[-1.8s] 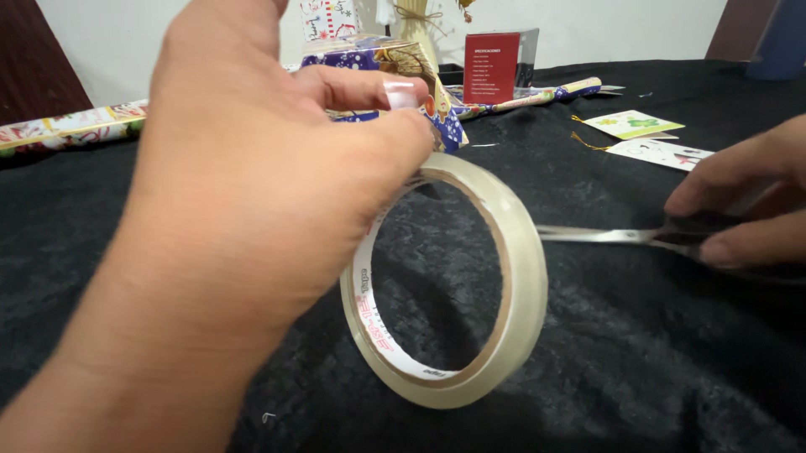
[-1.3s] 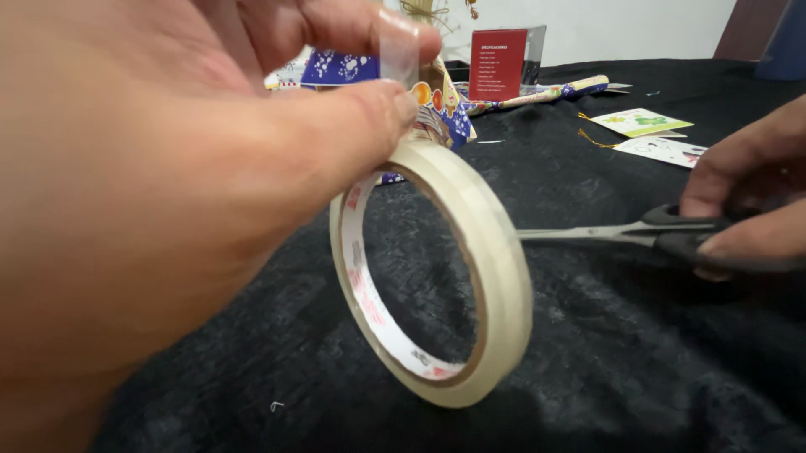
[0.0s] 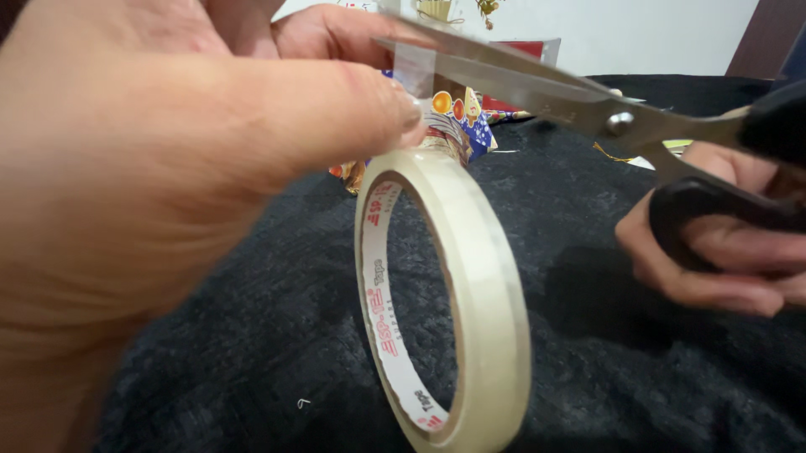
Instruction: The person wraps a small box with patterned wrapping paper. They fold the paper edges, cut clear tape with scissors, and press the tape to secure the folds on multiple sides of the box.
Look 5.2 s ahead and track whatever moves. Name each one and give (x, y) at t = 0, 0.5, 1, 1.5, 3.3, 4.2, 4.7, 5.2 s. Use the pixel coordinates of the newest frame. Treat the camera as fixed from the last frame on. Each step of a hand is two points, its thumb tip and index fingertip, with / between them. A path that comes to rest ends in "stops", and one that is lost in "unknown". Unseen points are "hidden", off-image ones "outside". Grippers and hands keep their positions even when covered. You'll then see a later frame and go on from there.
roll of clear tape: (442, 302) (357, 297) (423, 297) (379, 285) (215, 271) hidden hidden hidden
black-handled scissors: (655, 128) (631, 198) (629, 243) stops
left hand: (405, 92)/(392, 106) (316, 102)/(346, 33) (424, 90)/(476, 54) (467, 75)/(511, 52) (282, 68)/(298, 13) (411, 145)/(388, 47) (409, 131)/(384, 47) (411, 129)/(389, 50)
right hand: (771, 203)/(800, 265) (667, 241)/(673, 216) outside/(522, 27) outside/(449, 46) unknown

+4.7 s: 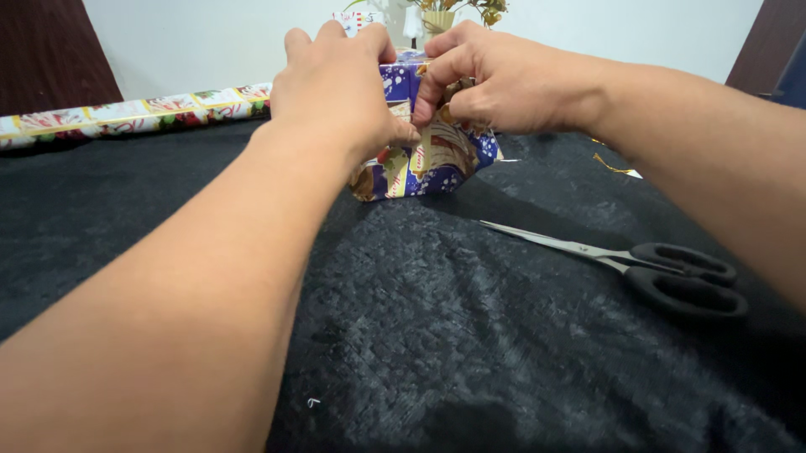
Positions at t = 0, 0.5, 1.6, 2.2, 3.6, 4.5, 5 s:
roll of clear tape: hidden hidden (286, 167) (434, 215) (560, 129) (436, 290) (418, 298)
box in blue patterned wrapping paper: (416, 132) (420, 131) (435, 111) stops
left hand: (406, 144)/(383, 63) (408, 142)/(388, 66) outside (380, 54)/(372, 28) (401, 53)/(403, 85) (353, 97)/(370, 118) (394, 187)/(390, 136)
right hand: (455, 117)/(428, 123) (458, 119)/(436, 123) (478, 56)/(468, 59) (427, 157)/(387, 136) (446, 117)/(412, 107) (482, 228)/(477, 225) (651, 287)/(670, 269)

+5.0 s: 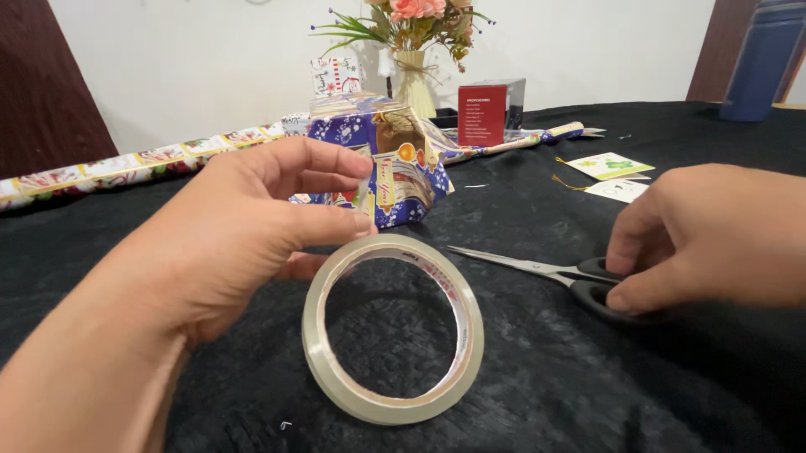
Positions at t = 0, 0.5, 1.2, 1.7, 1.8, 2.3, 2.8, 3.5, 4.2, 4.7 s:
roll of clear tape: (393, 328) (367, 306) (382, 305) (317, 329) (342, 334) (383, 334) (400, 326) (446, 288) (529, 218) (503, 275)
black-handled scissors: (567, 274) (579, 196) (528, 180) (524, 268) (522, 268) (523, 281) stops
left hand: (361, 225)/(356, 176) (341, 189)/(342, 132) (379, 185)/(387, 124) (335, 171)/(369, 102) (344, 172)/(379, 113) (396, 191)/(437, 142) (397, 192)/(422, 112) (430, 189)/(428, 197) (440, 169)/(452, 172) (457, 185)/(458, 190)
right hand: (618, 298)/(635, 278) (633, 207)/(648, 259) (582, 192)/(620, 237) (560, 302)/(598, 281) (560, 299)/(583, 274) (459, 111)/(447, 120) (443, 117)/(434, 131) (442, 105)/(450, 104) (425, 138)/(425, 134) (427, 156)/(435, 134)

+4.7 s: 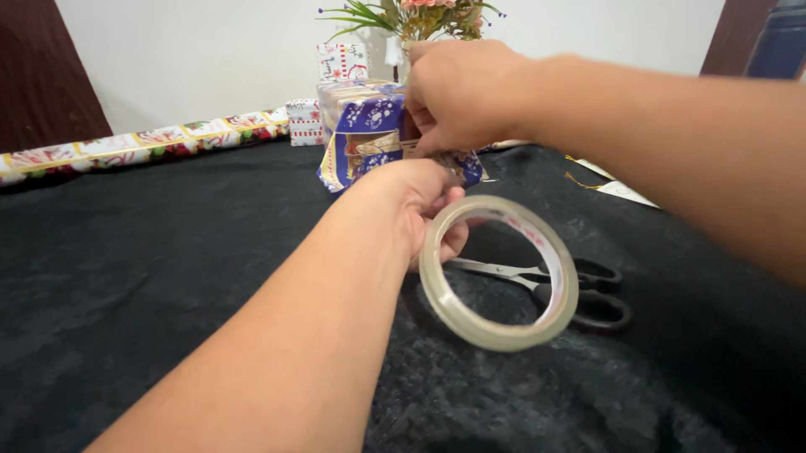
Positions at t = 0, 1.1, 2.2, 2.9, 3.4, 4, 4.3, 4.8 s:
roll of clear tape: (499, 273) (464, 289) (418, 248) (338, 268) (352, 226) (401, 239) (364, 218) (391, 228)
box in blue patterned wrapping paper: (390, 138) (386, 135) (455, 83) (488, 146) (490, 126) (502, 173) (498, 179) (506, 185)
left hand: (457, 182)/(458, 186) (484, 197)/(452, 203) (435, 154)/(427, 131) (439, 217)/(412, 187) (453, 220)/(412, 68) (461, 216)/(424, 139) (457, 176)/(452, 125) (473, 164)/(482, 150)
right hand: (429, 150)/(438, 129) (474, 91)/(402, 53) (496, 153)/(503, 128) (505, 213)/(502, 198) (511, 199)/(523, 177) (499, 199)/(539, 108) (508, 171)/(530, 127) (558, 136)/(555, 109)

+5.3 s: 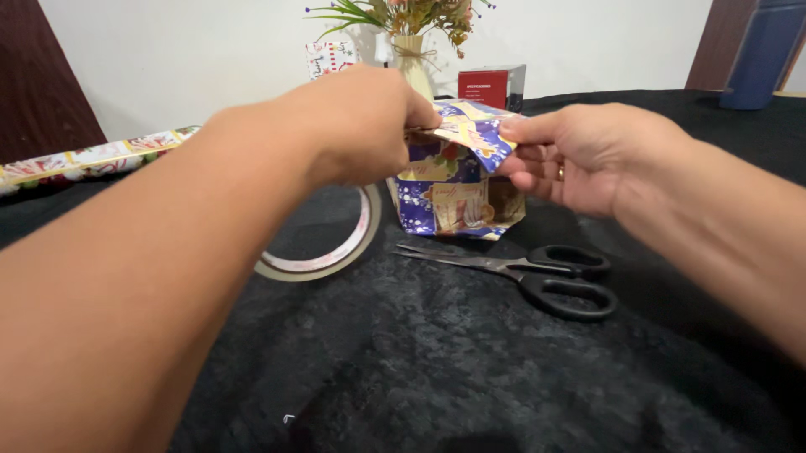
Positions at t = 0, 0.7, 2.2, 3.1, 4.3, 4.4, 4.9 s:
roll of clear tape: (312, 223) (326, 225) (338, 221) (345, 226) (374, 230) (368, 226) (339, 216)
box in blue patterned wrapping paper: (456, 170) (457, 172) (455, 172) (458, 172) (457, 167) (456, 163) (430, 167)
left hand: (392, 160)/(428, 130) (428, 156)/(426, 130) (417, 165)/(404, 136) (413, 161)/(407, 130) (424, 170)/(401, 115) (421, 165)/(396, 117) (324, 75)/(334, 89)
right hand: (500, 124)/(498, 137) (482, 183)/(483, 179) (462, 206)/(505, 115) (475, 200)/(506, 118) (488, 187)/(483, 114) (495, 182)/(487, 111) (516, 241)/(510, 221)

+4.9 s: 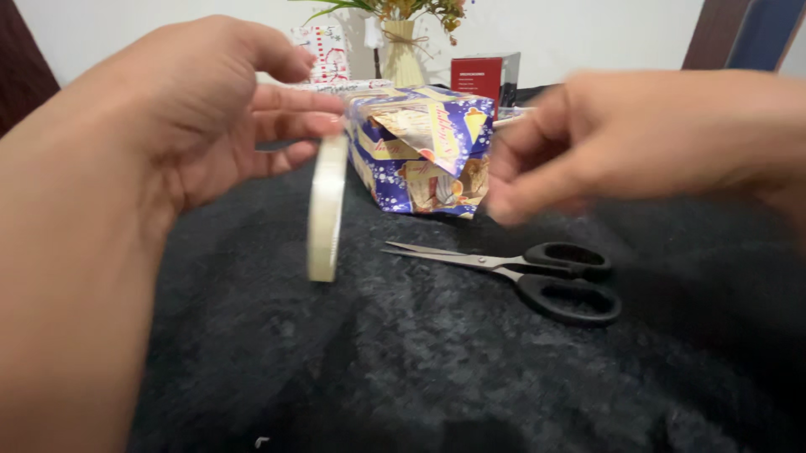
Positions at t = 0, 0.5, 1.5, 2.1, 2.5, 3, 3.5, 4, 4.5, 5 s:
roll of clear tape: (327, 205) (369, 205) (355, 246) (339, 228) (345, 235) (328, 263) (351, 264) (321, 288) (337, 219) (312, 212)
black-handled scissors: (510, 267) (510, 267) (513, 260) (512, 144) (495, 150) (486, 271) (475, 279) stops
box in blue patterned wrapping paper: (422, 148) (422, 148) (422, 148) (422, 148) (422, 148) (422, 148) (422, 148) (422, 148) (433, 154) (444, 158)
left hand: (310, 58)/(321, 74) (331, 70)/(329, 72) (317, 131)/(275, 10) (312, 130)/(282, 20) (313, 127)/(291, 23) (256, 97)/(289, 75) (392, 80)/(400, 65) (363, 116)/(378, 46) (445, 145)/(412, 91) (431, 164)/(419, 111)
right hand: (507, 229)/(501, 210) (367, 186)/(357, 197) (580, 278)/(584, 243) (605, 126)/(602, 207) (568, 157)/(601, 193) (550, 288)/(540, 246) (437, 15)/(422, 52) (472, 122)/(468, 143) (539, 68)/(525, 96) (489, 141)/(492, 150)

